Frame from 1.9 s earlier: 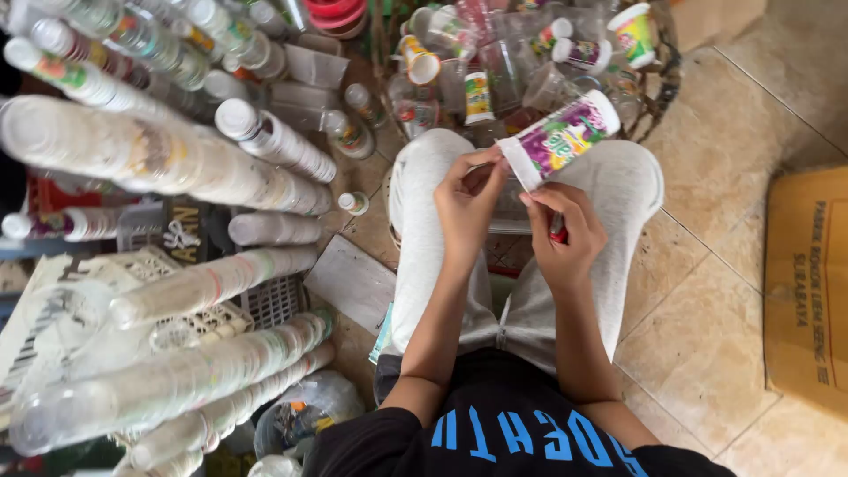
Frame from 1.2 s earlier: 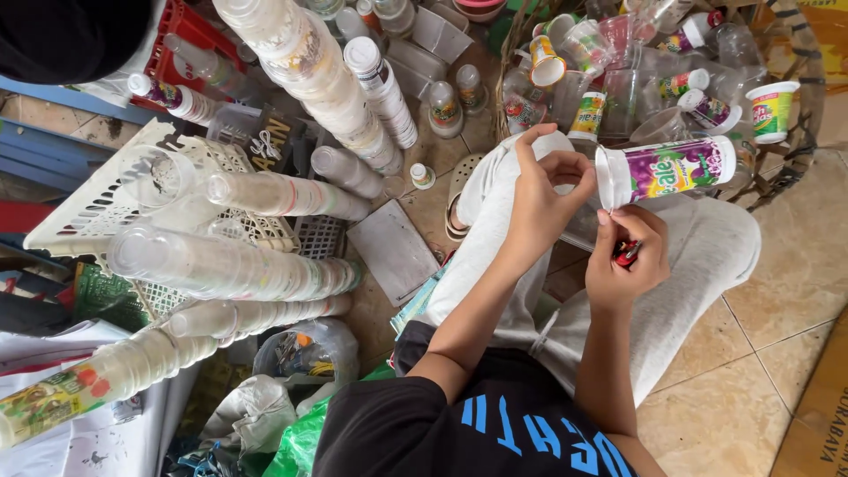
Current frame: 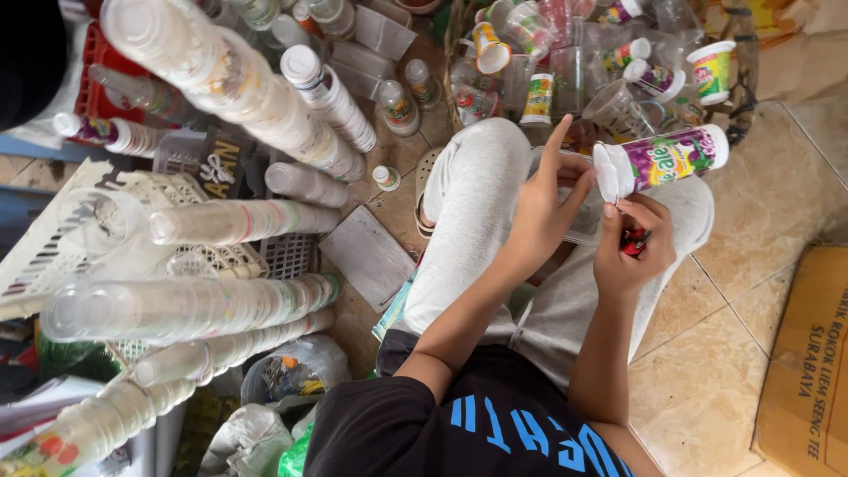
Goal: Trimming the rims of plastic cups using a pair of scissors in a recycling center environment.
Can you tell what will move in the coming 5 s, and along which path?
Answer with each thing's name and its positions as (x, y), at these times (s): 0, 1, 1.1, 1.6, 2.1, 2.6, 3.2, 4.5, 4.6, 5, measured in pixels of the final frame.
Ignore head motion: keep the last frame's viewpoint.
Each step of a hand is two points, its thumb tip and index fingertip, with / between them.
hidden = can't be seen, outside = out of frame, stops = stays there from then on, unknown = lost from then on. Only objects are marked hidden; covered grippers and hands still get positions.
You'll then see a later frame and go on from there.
purple-labelled white plastic cup: (660, 160) (622, 176) (630, 176) (603, 179) (628, 173) (633, 156) (619, 177) (609, 183) (608, 183) (592, 185)
red-handled cutter: (633, 241) (645, 252) (645, 252) (661, 252) (654, 254) (643, 259) (641, 250) (648, 247) (647, 245) (636, 242)
left hand: (588, 173)/(565, 118) (598, 196)/(600, 208) (604, 209)/(602, 201) (578, 200)/(568, 203) (617, 213)/(593, 190) (612, 198)/(596, 203) (633, 213)/(615, 219) (625, 222)/(614, 225) (624, 221)/(614, 225) (613, 219)/(604, 223)
right hand: (610, 200)/(620, 205) (656, 212)/(660, 208) (652, 215)/(657, 214) (640, 219)/(644, 220) (642, 225)/(642, 221) (672, 246)/(626, 213) (623, 239)/(620, 240) (626, 234)/(633, 244) (627, 231)/(632, 244) (618, 227)/(621, 240)

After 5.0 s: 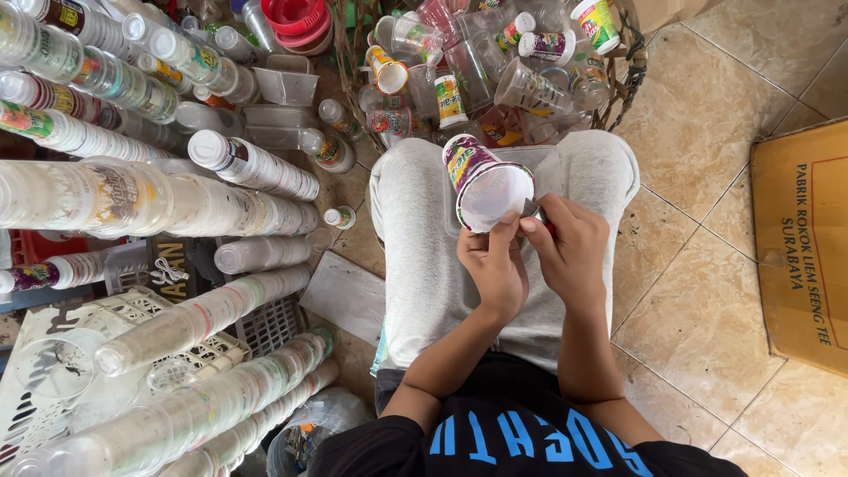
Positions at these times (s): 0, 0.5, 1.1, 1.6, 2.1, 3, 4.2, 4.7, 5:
purple-labelled white plastic cup: (485, 182) (481, 182) (496, 172) (501, 171) (485, 176) (521, 156) (485, 123) (513, 152) (508, 159)
red-handled cutter: (545, 223) (542, 217) (542, 211) (547, 216) (538, 207) (578, 217) (573, 221) (553, 220) (557, 216)
left hand: (516, 208)/(509, 214) (514, 202)/(509, 212) (517, 201)/(508, 215) (518, 204)/(505, 223) (508, 204)/(503, 216) (531, 205)/(519, 204) (477, 168)/(486, 176) (515, 190)/(514, 233) (523, 192)/(531, 232)
right hand: (519, 216)/(534, 222) (521, 208)/(535, 220) (520, 207)/(543, 219) (526, 215)/(550, 229) (518, 201)/(537, 217) (554, 191)/(553, 200) (583, 181)/(562, 208) (528, 209)/(535, 213) (534, 204)/(541, 213)

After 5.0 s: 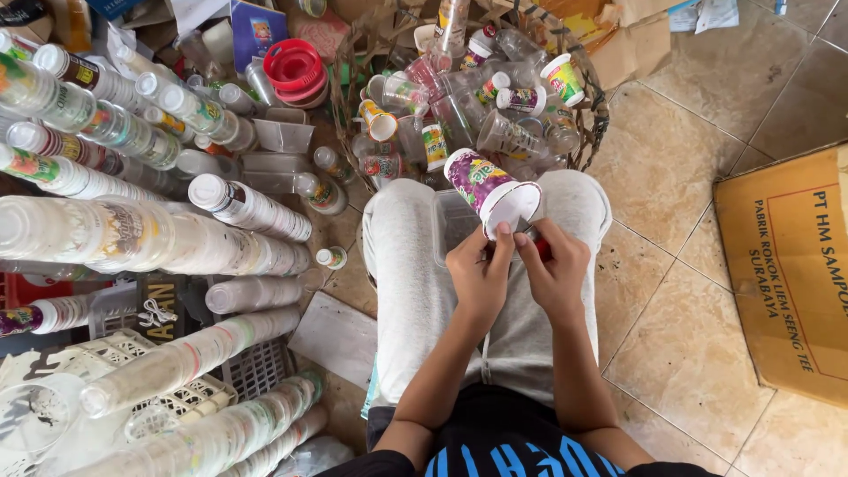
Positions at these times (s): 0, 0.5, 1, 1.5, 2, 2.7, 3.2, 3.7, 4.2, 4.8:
purple-labelled white plastic cup: (490, 191) (488, 195) (488, 199) (496, 198) (527, 211) (511, 193) (501, 194) (509, 194) (520, 181) (489, 194)
red-handled cutter: (538, 242) (541, 248) (538, 247) (556, 249) (590, 235) (559, 259) (556, 255) (560, 256) (550, 257) (546, 254)
left hand: (505, 220)/(514, 256) (490, 222)/(510, 245) (502, 226)/(518, 256) (498, 227)/(516, 248) (519, 232)/(527, 256) (514, 235)/(490, 242) (517, 231)/(472, 205) (492, 232)/(475, 202) (500, 233)/(487, 229) (511, 240)/(497, 256)
right hand: (516, 232)/(523, 241) (513, 242)/(532, 250) (516, 240)/(527, 249) (535, 245)/(537, 247) (585, 224)/(574, 234) (532, 237)/(531, 254) (535, 231)/(534, 255) (539, 233)/(533, 250) (546, 251)/(535, 264) (534, 254)/(526, 255)

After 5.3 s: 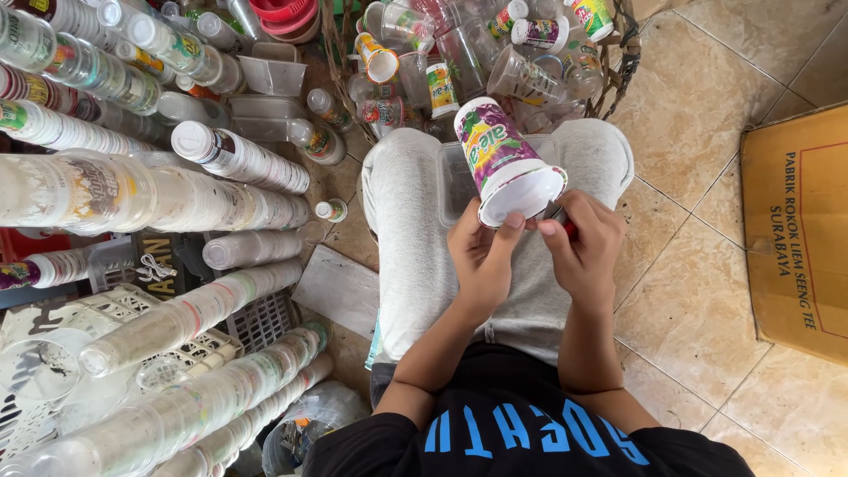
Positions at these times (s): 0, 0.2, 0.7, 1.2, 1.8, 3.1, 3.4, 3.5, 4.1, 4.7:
purple-labelled white plastic cup: (505, 160) (505, 159) (493, 159) (496, 154) (493, 152) (516, 145) (509, 153) (508, 143) (515, 142) (525, 136)
red-handled cutter: (564, 223) (567, 218) (557, 210) (558, 197) (574, 193) (575, 200) (564, 205) (554, 204) (547, 215) (559, 212)
left hand: (524, 211)/(523, 220) (536, 205)/(533, 217) (520, 197)/(524, 210) (511, 190)/(514, 204) (497, 189)/(483, 200) (510, 180)/(511, 195) (522, 187)/(525, 208) (515, 181)/(524, 202) (515, 183)/(526, 215) (519, 182)/(535, 211)
right hand: (542, 220)/(547, 217) (538, 210)/(550, 212) (536, 195)/(540, 212) (540, 187)/(545, 201) (542, 165)/(546, 162) (545, 174)/(547, 178) (540, 183)/(539, 188) (550, 195)/(534, 194) (521, 208)/(535, 208) (523, 199)/(543, 205)

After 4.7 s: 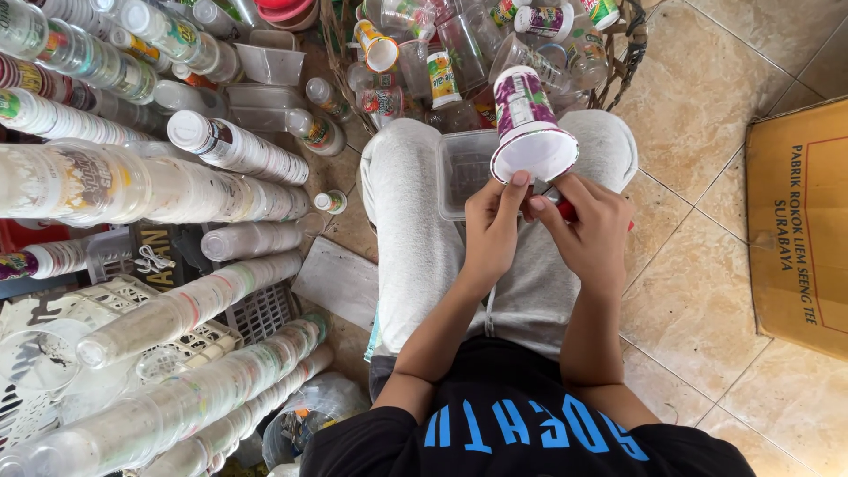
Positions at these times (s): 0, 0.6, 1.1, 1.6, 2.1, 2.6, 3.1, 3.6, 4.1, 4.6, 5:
purple-labelled white plastic cup: (529, 129) (512, 130) (508, 126) (498, 140) (499, 146) (505, 151) (515, 156) (497, 157) (502, 154) (491, 154) (500, 158)
red-handled cutter: (562, 207) (555, 200) (549, 199) (549, 198) (549, 214) (552, 202) (583, 196) (553, 201) (583, 197) (566, 204) (567, 199)
left hand: (521, 176)/(537, 206) (519, 178)/(537, 220) (512, 177)/(525, 217) (513, 186)/(525, 235) (498, 185)/(499, 233) (511, 189)/(507, 234) (518, 195)/(512, 233) (507, 193)/(504, 233) (503, 193)/(497, 230) (490, 190)/(481, 222) (493, 190)/(486, 235)
right hand: (526, 194)/(546, 199) (526, 183)/(542, 200) (518, 183)/(534, 200) (525, 188)/(537, 203) (517, 214)/(538, 216) (524, 196)/(546, 207) (558, 185)/(569, 197) (526, 199)/(548, 208) (556, 196)/(561, 197) (528, 189)/(529, 190) (533, 176)/(533, 188)

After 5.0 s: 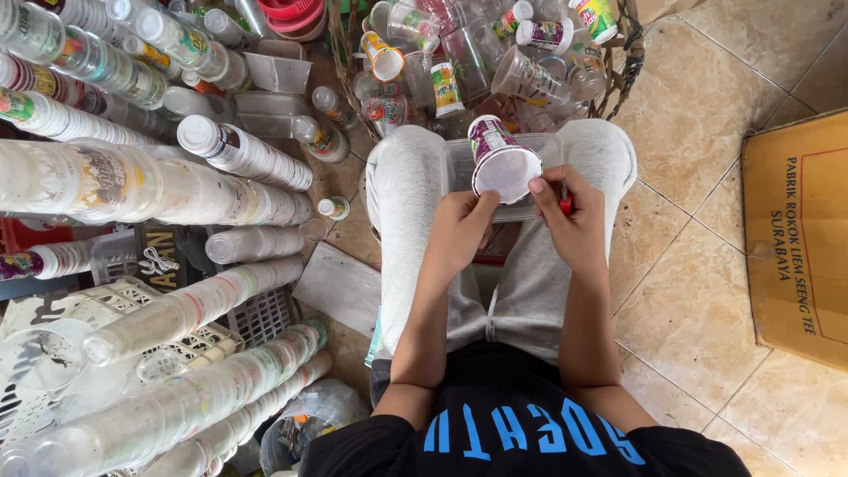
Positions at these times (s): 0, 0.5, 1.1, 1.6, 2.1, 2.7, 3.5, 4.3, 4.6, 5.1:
purple-labelled white plastic cup: (501, 160) (500, 139) (508, 146) (499, 149) (494, 156) (489, 163) (480, 149) (478, 151) (488, 145) (494, 158)
red-handled cutter: (566, 201) (550, 204) (540, 210) (538, 210) (540, 205) (546, 189) (525, 193) (529, 194) (527, 197) (546, 200)
left hand: (493, 191)/(487, 234) (499, 174)/(509, 221) (506, 180)/(507, 232) (502, 183)/(507, 230) (501, 184)/(504, 231) (503, 181)/(518, 226) (492, 173)/(494, 211) (494, 173)/(496, 216) (500, 165)/(490, 214) (503, 178)/(506, 221)
right hand: (532, 179)/(533, 190) (547, 192)/(534, 191) (512, 200)/(533, 211) (510, 196)/(530, 212) (510, 192)/(535, 208) (516, 180)/(540, 195) (498, 184)/(519, 198) (498, 185)/(520, 196) (510, 186)/(522, 190) (517, 189)/(537, 192)

